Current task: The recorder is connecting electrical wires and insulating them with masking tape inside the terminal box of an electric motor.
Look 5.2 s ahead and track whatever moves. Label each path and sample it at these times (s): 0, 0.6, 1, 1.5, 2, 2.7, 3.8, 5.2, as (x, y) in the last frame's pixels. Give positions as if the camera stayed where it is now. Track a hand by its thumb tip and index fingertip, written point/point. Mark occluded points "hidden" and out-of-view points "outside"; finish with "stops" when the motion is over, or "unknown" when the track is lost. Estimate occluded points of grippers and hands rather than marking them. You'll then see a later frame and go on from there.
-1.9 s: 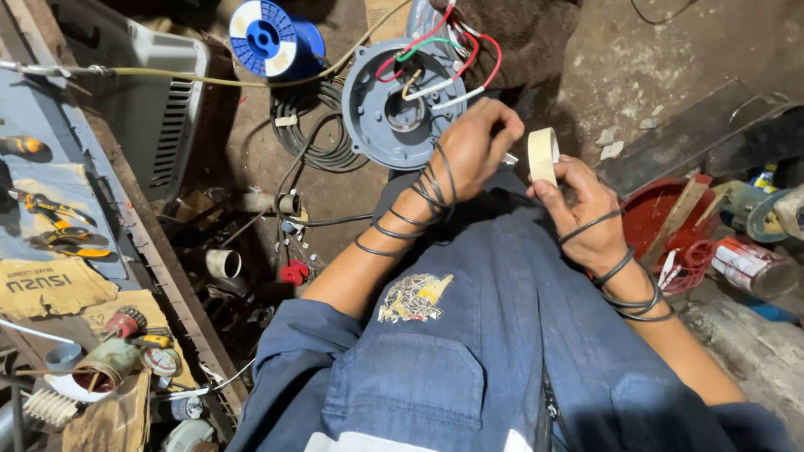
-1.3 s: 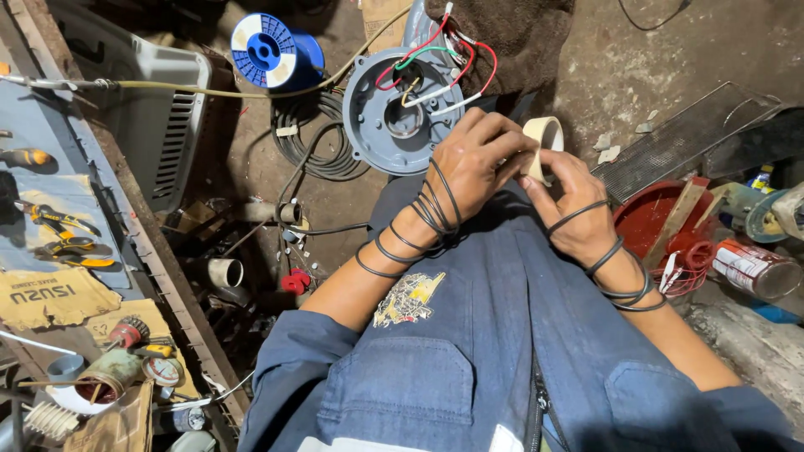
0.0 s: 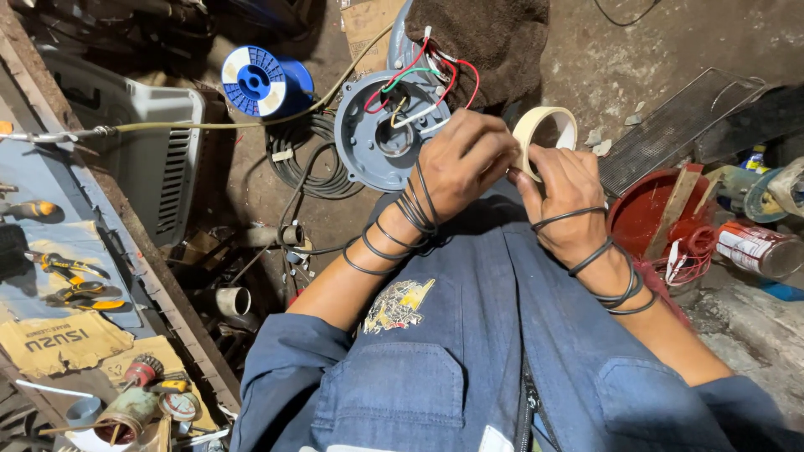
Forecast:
roll of masking tape: (545, 136) (533, 140) (524, 137) (549, 145) (542, 92) (534, 20) (543, 58) (543, 58)
strip of masking tape: hidden hidden hidden (517, 143) (496, 131) (435, 136) (417, 116) (403, 109)
bunch of red, white and green wires: (430, 82) (430, 82) (430, 82) (430, 82) (430, 82) (430, 82) (438, 107) (442, 103)
left hand: (516, 150)/(519, 133) (517, 147)/(506, 145) (508, 150)/(506, 136) (501, 141)/(493, 137) (457, 101)/(449, 100) (398, 141)/(395, 140) (403, 128)/(401, 105) (416, 126)/(399, 110)
right hand: (517, 171)/(524, 152) (517, 177)/(520, 157) (513, 171)/(517, 156) (542, 163)/(554, 139) (533, 157)/(533, 150) (522, 47)/(531, 3) (426, 108)/(429, 118) (410, 89)/(429, 77)

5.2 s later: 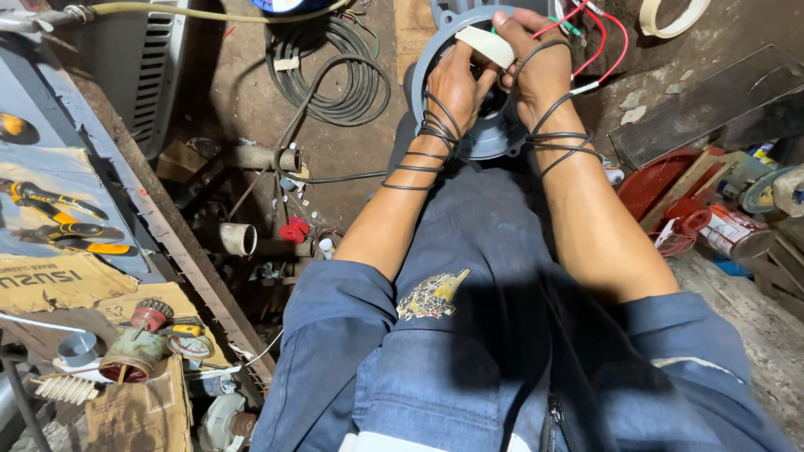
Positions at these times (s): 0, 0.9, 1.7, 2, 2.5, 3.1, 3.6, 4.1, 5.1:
strip of masking tape: (485, 45) (512, 49) (518, 73) (523, 74) (509, 46) (504, 49) (519, 62) (525, 67) (518, 65)
bunch of red, white and green wires: (580, 35) (573, 28) (559, 25) (552, 30) (569, 29) (568, 29) (575, 29) (567, 32) (585, 40)
left hand: (491, 68)/(480, 46) (501, 71)/(502, 61) (501, 61)/(494, 58) (500, 58)/(497, 52) (500, 64)/(498, 55) (497, 66)/(497, 49) (503, 68)/(505, 56) (504, 58)/(501, 51) (510, 68)/(506, 62)
right hand: (508, 21)/(520, 14) (526, 49)/(524, 45) (521, 45)/(525, 43) (532, 68)/(529, 71) (522, 47)/(538, 20) (516, 27)/(520, 21) (550, 15)/(532, 60) (533, 63)/(529, 66) (526, 32)/(526, 28)

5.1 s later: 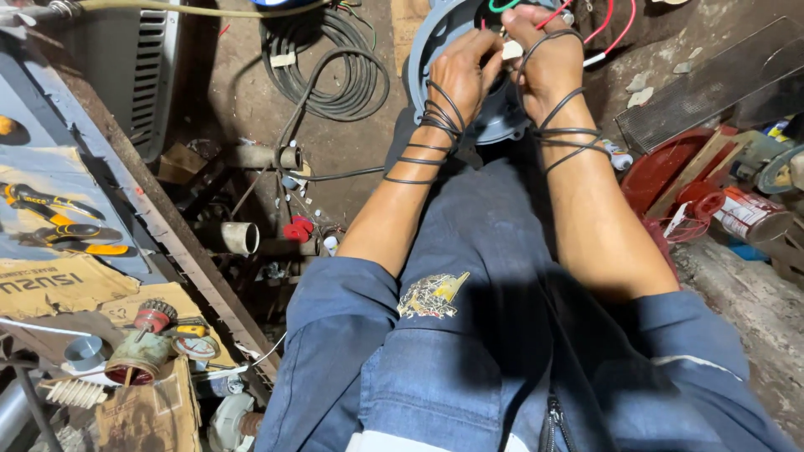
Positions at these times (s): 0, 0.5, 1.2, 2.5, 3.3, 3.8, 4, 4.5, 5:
strip of masking tape: (511, 49) (519, 52) (519, 27) (521, 36) (522, 41) (522, 24) (521, 22) (522, 25) (515, 36)
bunch of red, white and green wires: (578, 18) (575, 19) (565, 5) (567, 11) (583, 12) (577, 10) outside (581, 10) (529, 42)
left hand: (502, 52)/(498, 46) (504, 49)/(503, 42) (506, 42)/(499, 36) (508, 41)/(505, 25) (514, 49)/(513, 40) (509, 41)/(507, 32) (509, 40)/(506, 31) (509, 43)/(509, 33) (498, 49)/(502, 38)
right hand: (519, 13)/(519, 9) (530, 50)/(532, 49) (554, 23)/(574, 17) (544, 33)/(539, 34) outside/(543, 5) (532, 20)/(524, 9) (546, 17)/(550, 15) (537, 10)/outside (529, 45)/(522, 10)

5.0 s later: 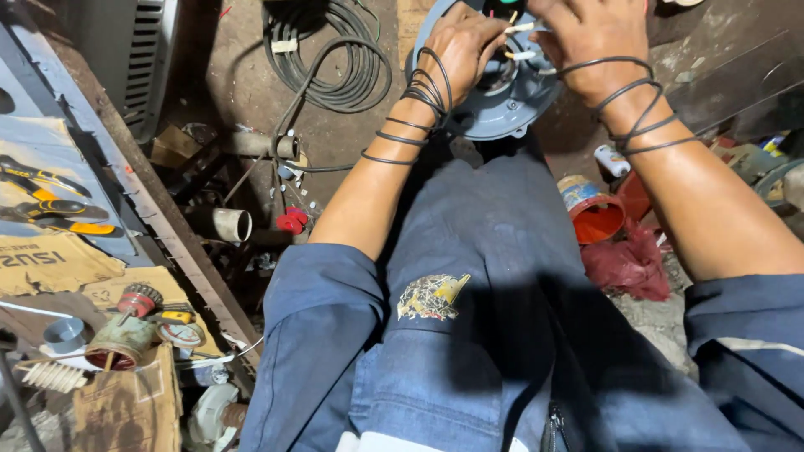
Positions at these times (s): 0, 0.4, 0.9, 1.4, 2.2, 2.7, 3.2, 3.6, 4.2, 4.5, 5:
strip of masking tape: (520, 28) (519, 31) (522, 35) (526, 24) (540, 35) (522, 47) (501, 48) hidden hidden hidden hidden
bunch of red, white and green wires: (534, 35) (547, 29) (585, 5) (558, 17) (586, 9) (552, 28) (534, 41) (530, 13) outside outside outside
left hand: (502, 40)/(506, 29) (507, 39)/(508, 33) (513, 41)/(509, 34) (516, 44)/(516, 15) (533, 44)/(525, 41) (515, 54)/(508, 51) (506, 54)/(499, 53) (493, 49)/(487, 52) (476, 24)/(484, 26) outside outside
right hand: (533, 38)/outside (528, 36)/(527, 16) (531, 39)/(542, 37) (539, 39)/(549, 10) outside outside outside (555, 1)/(544, 21) (522, 7)/(513, 22) outside/(520, 6) (501, 10)/(491, 26)

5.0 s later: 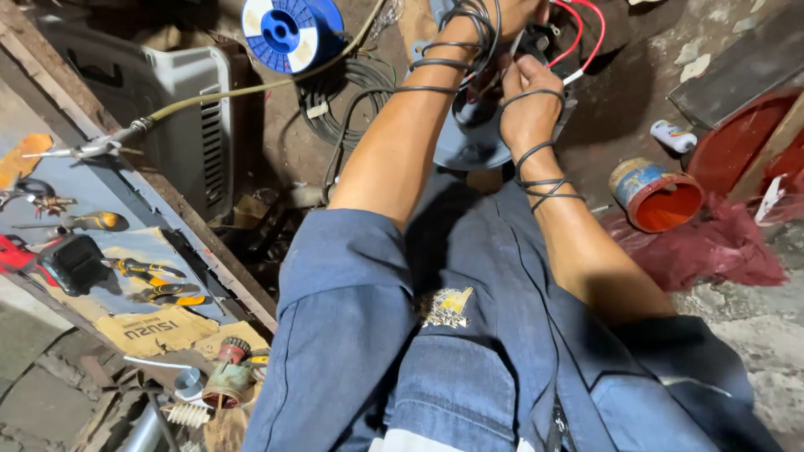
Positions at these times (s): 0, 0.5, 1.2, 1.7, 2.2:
bunch of red, white and green wires: (563, 33) (534, 49) (574, 55) (570, 49) (588, 31)
left hand: outside/(556, 18) (518, 41)/(504, 62) (405, 98)/(394, 108) unknown
right hand: (511, 62)/(505, 78) (541, 19)/(522, 31) (561, 22)/(537, 42) (566, 27)/(503, 31) (542, 27)/(520, 12)

